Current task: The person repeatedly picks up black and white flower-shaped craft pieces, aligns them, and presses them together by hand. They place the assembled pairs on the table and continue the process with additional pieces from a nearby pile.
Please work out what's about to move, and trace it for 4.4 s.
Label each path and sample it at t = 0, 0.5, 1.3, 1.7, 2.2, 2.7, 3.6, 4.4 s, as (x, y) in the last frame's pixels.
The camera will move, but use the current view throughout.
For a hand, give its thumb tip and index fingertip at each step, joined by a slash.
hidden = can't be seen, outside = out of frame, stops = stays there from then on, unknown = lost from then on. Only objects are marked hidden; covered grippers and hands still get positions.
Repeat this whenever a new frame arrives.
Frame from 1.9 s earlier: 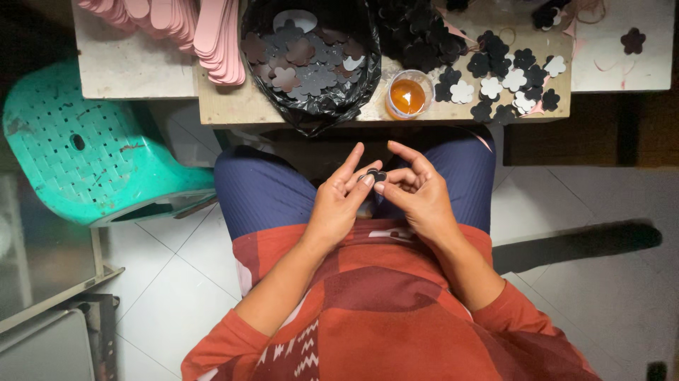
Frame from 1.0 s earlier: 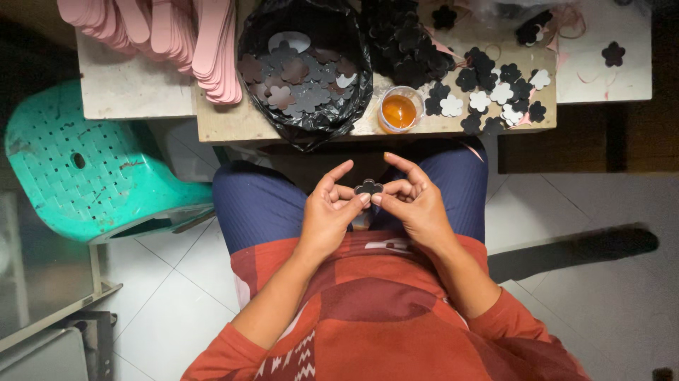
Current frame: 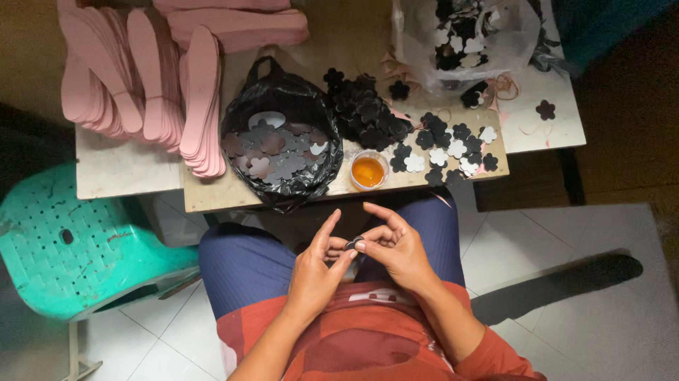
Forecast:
black flower cutout: (354, 243) (401, 132) (400, 127) (400, 127) (400, 127) (400, 127) hidden hidden
black flower cutout with white back: hidden hidden (434, 176) (377, 257) (363, 262) (351, 242) stops
left hand: (353, 254)/(336, 211) (340, 251)/(334, 221) (341, 253)/(336, 227) (367, 272)/(359, 233) (362, 275)/(352, 250) (342, 242)/(344, 223) (346, 245)/(342, 220) (340, 241)/(336, 216)
right hand: (362, 244)/(368, 206) (411, 130)/(432, 100) (422, 169)/(431, 132) (389, 261)/(413, 231) (376, 264)/(396, 228) (387, 246)/(370, 240) (368, 262)/(356, 246) (400, 246)/(407, 229)

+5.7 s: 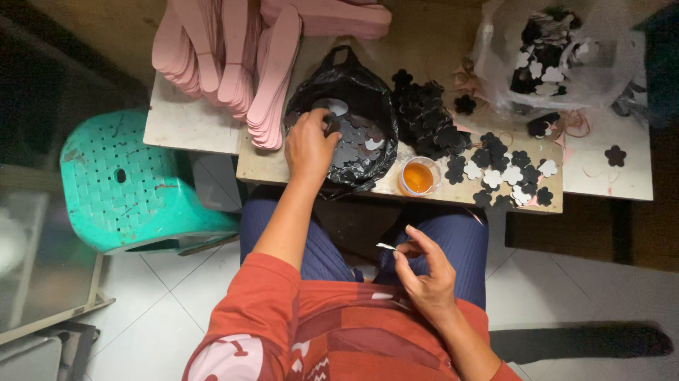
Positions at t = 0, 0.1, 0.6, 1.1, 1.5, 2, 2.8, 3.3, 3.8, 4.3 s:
black flower cutout with white back: (386, 247) (384, 245) (381, 247) (389, 245) (393, 255) (387, 262) (381, 278) (380, 279) (383, 279) (384, 269)
dark brown flower cutout: (332, 125) (328, 125) (320, 116) (341, 219) (367, 237) (376, 261) (379, 279) (379, 280) (382, 280) (384, 270)
left hand: (339, 135)/(329, 116) (334, 129)/(328, 117) (323, 123)/(321, 107) (340, 213)/(342, 205) (362, 230)/(371, 223) (366, 236)/(390, 247) (374, 247)/(388, 268) (375, 249)/(389, 269) (384, 276)/(393, 264) (384, 271)/(376, 226)
right hand: (399, 253)/(411, 228) (396, 253)/(409, 227) (393, 253)/(405, 227) (402, 252)/(419, 222) (406, 259)/(417, 226) (404, 263)/(412, 227) (396, 276)/(401, 231) (392, 275)/(400, 230) (391, 275)/(403, 230) (398, 269)/(407, 227)

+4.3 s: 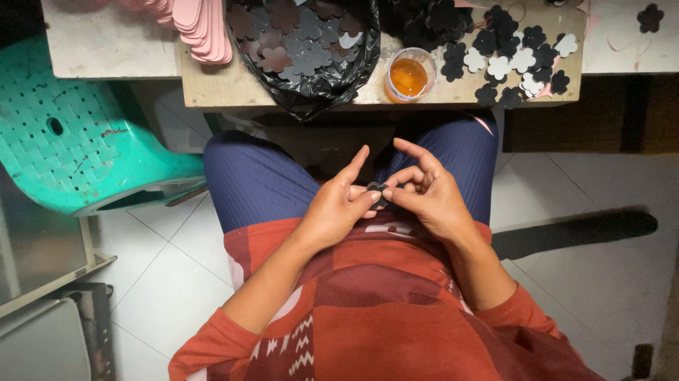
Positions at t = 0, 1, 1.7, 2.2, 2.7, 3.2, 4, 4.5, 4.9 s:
black flower cutout with white back: (377, 194) (375, 186) (379, 179) (377, 182) (377, 185) (375, 180) (458, 93) (458, 41) (473, 25)
dark brown flower cutout: (377, 195) (375, 187) (379, 180) (377, 182) (377, 185) (374, 181) (447, 98) (444, 49) (455, 36)
left hand: (377, 196)/(364, 148) (372, 186)/(353, 144) (370, 182)/(351, 143) (375, 190)/(355, 146) (374, 188)/(355, 148) (371, 187)/(353, 146) (359, 177)/(353, 151) (349, 179)/(343, 155) (350, 180)/(346, 157)
right hand: (392, 192)/(399, 145) (386, 191)/(394, 146) (389, 187)/(397, 143) (389, 182)/(400, 138) (391, 183)/(398, 141) (384, 187)/(393, 143) (457, 105)/(493, 65) (454, 39)/(484, 14) (470, 34)/outside

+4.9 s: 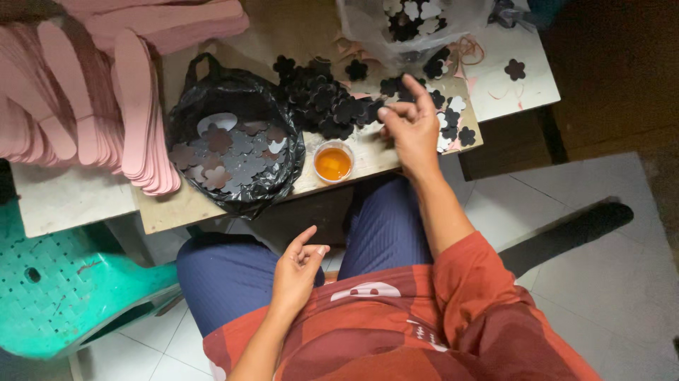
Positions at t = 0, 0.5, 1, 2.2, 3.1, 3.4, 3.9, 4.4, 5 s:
black flower cutout with white back: (372, 114) (357, 133) stops
black flower cutout: hidden hidden (422, 114) (344, 246) (338, 241) (397, 167) (376, 140) stops
black flower cutout with white back: hidden hidden hidden hidden hidden hidden hidden (410, 121) (354, 237)
left hand: (322, 250)/(314, 228) (316, 253)/(309, 233) (319, 253)/(312, 232) (347, 240)/(338, 213) (340, 243)/(333, 221) (349, 263)/(346, 240) (339, 256)/(335, 236) (339, 253)/(337, 234) (350, 242)/(342, 218)
right hand: (383, 111)/(405, 76) (442, 122)/(470, 88) (416, 120)/(439, 72) (376, 230)/(405, 180) (353, 238)/(364, 190) (406, 164)/(424, 133) (398, 119)/(421, 74) (405, 120)/(433, 79) (367, 231)/(375, 186)

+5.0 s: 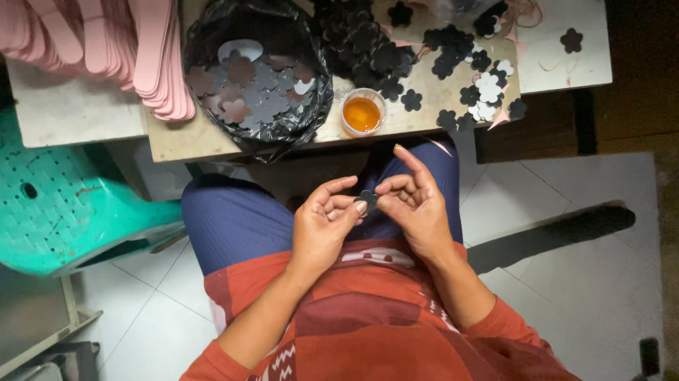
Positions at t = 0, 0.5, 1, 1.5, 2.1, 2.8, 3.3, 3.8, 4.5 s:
black flower cutout with white back: (366, 202) (358, 202) (352, 204) (353, 198) (351, 197) (349, 197) (351, 185) (366, 165) (369, 163)
left hand: (362, 206)/(356, 181) (352, 204)/(349, 185) (344, 200)/(338, 173) (343, 199)/(331, 169) (342, 197)/(331, 166) (339, 195)/(327, 166) (343, 176)/(341, 152) (362, 154)/(334, 104) (365, 155)/(334, 105)
right hand: (381, 197)/(396, 152) (378, 190)/(389, 148) (367, 211)/(377, 172) (387, 197)/(371, 195) (373, 206)/(362, 197) (375, 206)/(364, 196) (424, 116)/(413, 106) (411, 104)/(399, 94) (396, 108)/(383, 101)

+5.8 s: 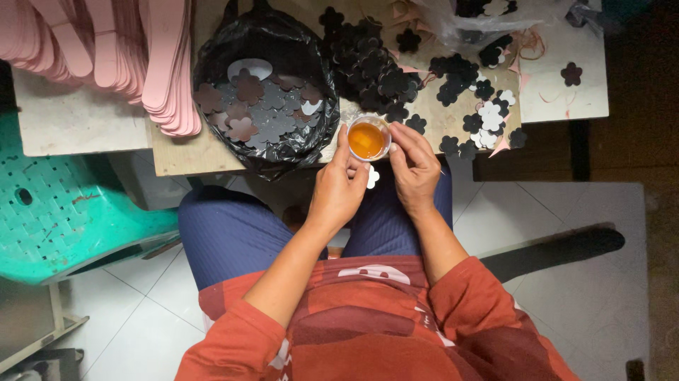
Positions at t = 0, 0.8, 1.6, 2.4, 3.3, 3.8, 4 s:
black flower cutout with white back: (370, 177) (371, 179) (368, 178) (366, 177) (360, 182) (347, 210) (340, 203)
left hand: (366, 167)/(341, 125) (366, 169)/(343, 126) (364, 168)/(344, 124) (365, 166)/(342, 124) (359, 172)/(326, 134) (344, 203)/(331, 172) (336, 197)/(328, 176)
right hand: (394, 146)/(393, 130) (397, 152)/(399, 139) (403, 124)/(391, 127) (396, 165)/(389, 146) (405, 160)/(395, 148) (354, 160)/(368, 140) (363, 160)/(379, 137)

